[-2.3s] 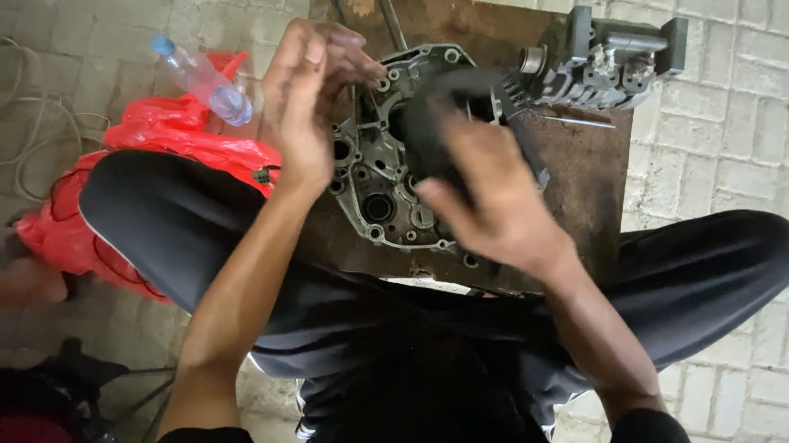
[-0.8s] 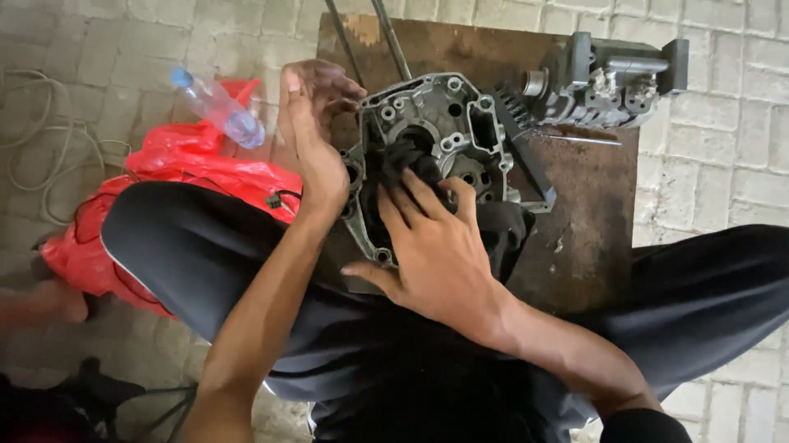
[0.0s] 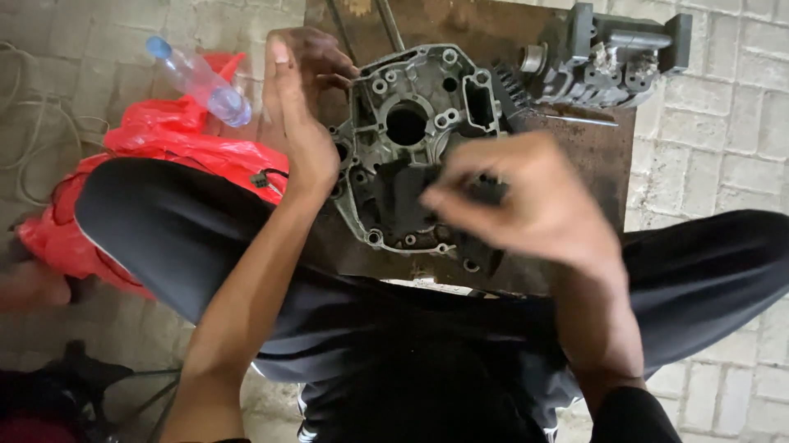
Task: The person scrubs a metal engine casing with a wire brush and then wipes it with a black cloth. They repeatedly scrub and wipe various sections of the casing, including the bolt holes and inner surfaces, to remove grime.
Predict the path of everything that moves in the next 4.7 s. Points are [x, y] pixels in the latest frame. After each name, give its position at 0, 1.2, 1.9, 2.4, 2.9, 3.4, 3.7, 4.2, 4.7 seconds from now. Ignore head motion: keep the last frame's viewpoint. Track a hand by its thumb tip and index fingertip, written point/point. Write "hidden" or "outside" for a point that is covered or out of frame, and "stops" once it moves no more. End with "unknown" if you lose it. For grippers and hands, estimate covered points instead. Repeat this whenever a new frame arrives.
black cloth: [425, 199] [418, 144] [412, 145] [482, 142] [383, 139] [229, 129] [364, 206] [383, 207] [378, 206]
left hand: [278, 51]/[325, 46] [281, 49]/[328, 39] [284, 56]/[329, 57] [333, 54]/[338, 53] [360, 91]/[352, 74] [27, 27]/[92, 77] [361, 145]/[338, 153] [378, 197]/[368, 195] [375, 171]/[362, 172]
right hand: [430, 200]/[444, 206] [375, 204]/[401, 179] [375, 211]/[399, 185] [541, 91]/[520, 112] [434, 167]/[423, 146] [437, 244]/[433, 232] [448, 151]/[453, 149] [445, 121]/[455, 123] [443, 125]/[451, 125]

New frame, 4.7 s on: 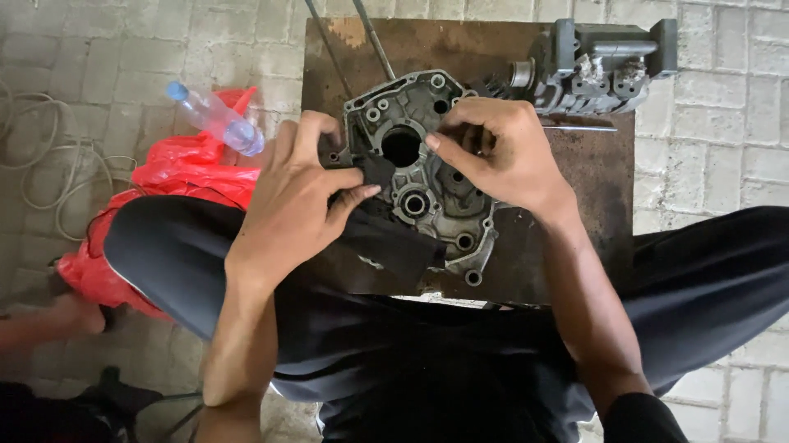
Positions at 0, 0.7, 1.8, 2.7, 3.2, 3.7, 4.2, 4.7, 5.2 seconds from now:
black cloth: [376, 221] [377, 224] [380, 221] [377, 215] [375, 199] [366, 197] [379, 202] [390, 200] [401, 207]
left hand: [371, 188]/[359, 190] [381, 184]/[363, 188] [380, 186]/[360, 193] [402, 217]/[386, 210] [425, 214]/[392, 204] [425, 216]/[382, 207] [427, 224]/[405, 177] [410, 196]/[396, 174] [393, 179]/[390, 165]
right hand: [434, 140]/[440, 140] [506, 219]/[512, 216] [496, 235]/[504, 226] [497, 229]/[506, 232] [499, 240]/[507, 230] [500, 242]/[505, 230] [499, 244]/[508, 233] [498, 242]/[507, 230] [582, 177]/[585, 172]

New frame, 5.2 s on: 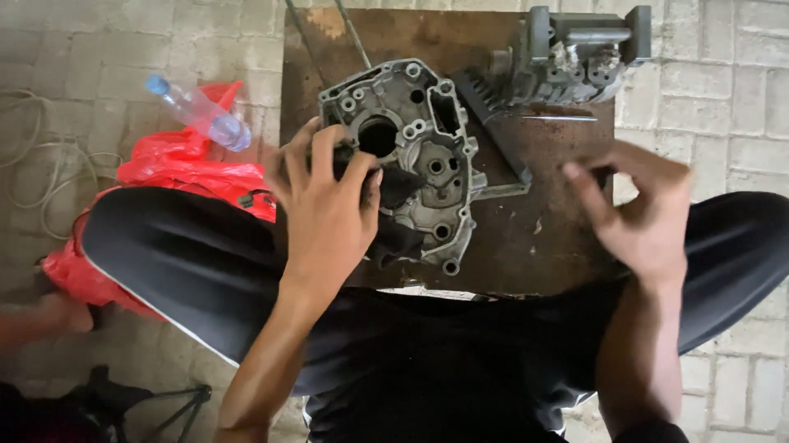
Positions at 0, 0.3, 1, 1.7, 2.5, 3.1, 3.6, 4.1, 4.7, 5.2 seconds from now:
black cloth: [385, 203] [387, 206] [325, 187] [353, 191] [362, 181] [348, 192] [355, 199] [362, 209] [327, 171] [338, 161]
left hand: [377, 176]/[372, 162] [378, 172]/[369, 160] [276, 101]/[279, 104] [382, 121]/[389, 92] [421, 119]/[397, 156] [406, 105]/[404, 113] [416, 108]/[414, 100] [408, 117]/[410, 81] [323, 64]/[327, 55] [435, 132]/[427, 97]
right hand: [566, 169]/[568, 164] [530, 173]/[526, 159] [519, 212]/[504, 176] [520, 184]/[518, 165] [517, 186]/[519, 167] [518, 189]/[517, 170] [516, 190]/[516, 172] [517, 190]/[518, 172] stops

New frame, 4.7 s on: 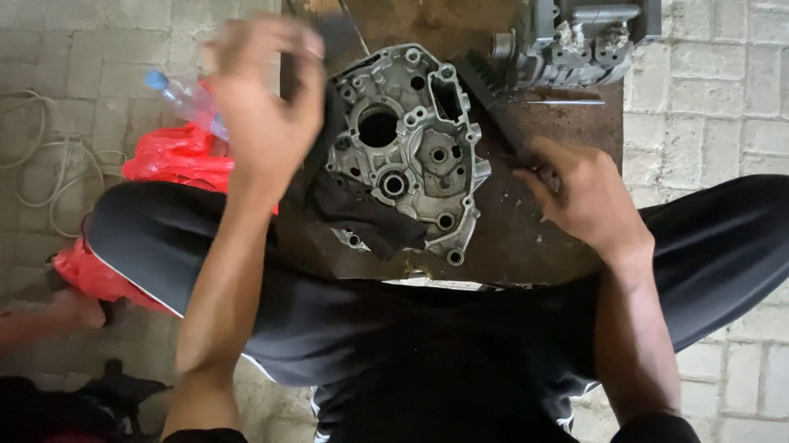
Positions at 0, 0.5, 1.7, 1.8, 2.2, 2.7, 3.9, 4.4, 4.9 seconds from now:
black cloth: [320, 166] [332, 155] [341, 155] [340, 154] [340, 155] [344, 155] [336, 148] [330, 146] [346, 186]
left hand: [311, 56]/[314, 46] [430, 122]/[421, 86] [415, 125]/[429, 105] [424, 118]/[435, 113] [432, 105]/[442, 120] [448, 138]/[458, 132] [420, 104]/[435, 85] [418, 106]/[436, 82] [409, 66]/[394, 42]

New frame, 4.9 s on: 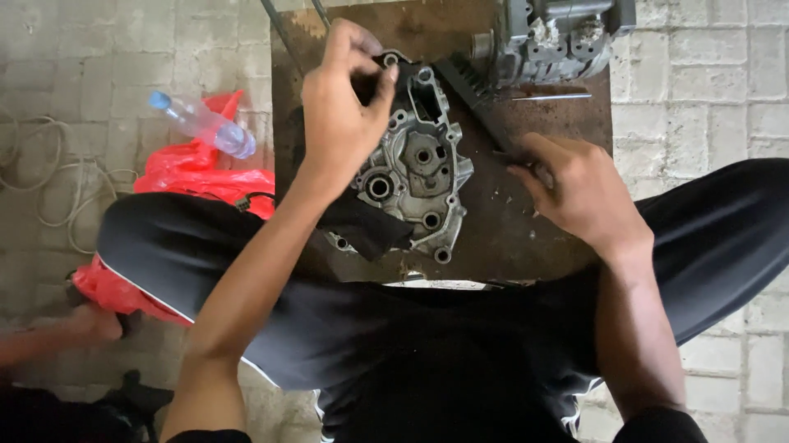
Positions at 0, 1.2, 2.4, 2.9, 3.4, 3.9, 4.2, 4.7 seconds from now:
black cloth: [335, 191] [344, 138] [326, 144] [326, 147] [344, 153] [350, 161] [350, 160] [353, 149]
left hand: [389, 71]/[370, 49] [343, 10]/outside [449, 128]/[441, 50] [465, 131]/[465, 62] [372, 39]/[359, 1] [380, 77]/[398, 37] [392, 74]/[395, 43] [380, 72]/[379, 25]

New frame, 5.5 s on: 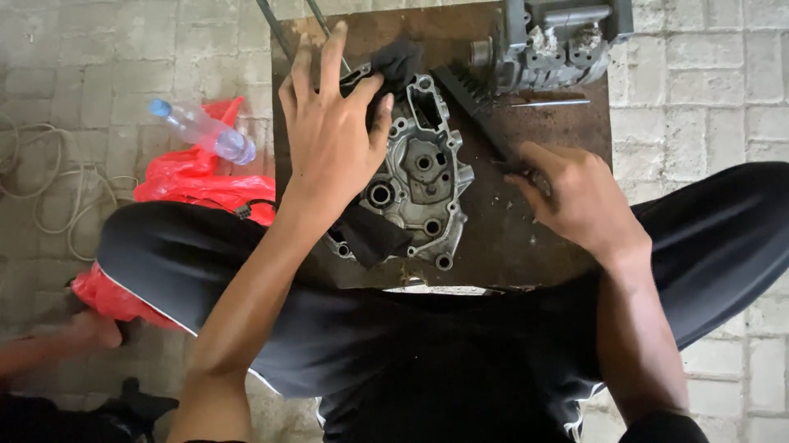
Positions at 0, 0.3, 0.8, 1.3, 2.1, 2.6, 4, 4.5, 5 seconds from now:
black cloth: [360, 166] [362, 168] [358, 169] [321, 165] [352, 169] [292, 149] [325, 165] [417, 127] [455, 82]
left hand: [386, 99]/[376, 81] [379, 107]/[370, 101] [382, 111]/[373, 78] [284, 93]/[275, 95] [363, 86]/[366, 75] [216, 89]/[210, 95] [363, 148]/[330, 135] [389, 98]/[337, 83] [386, 150]/[370, 132]
right hand: [516, 183]/[516, 153] [517, 181]/[515, 153] [519, 182]/[515, 155] [521, 181]/[529, 166] [519, 182]/[520, 163] [524, 182]/[532, 170] [512, 157]/[511, 142] [417, 110]/[403, 78] [510, 90]/[468, 4]

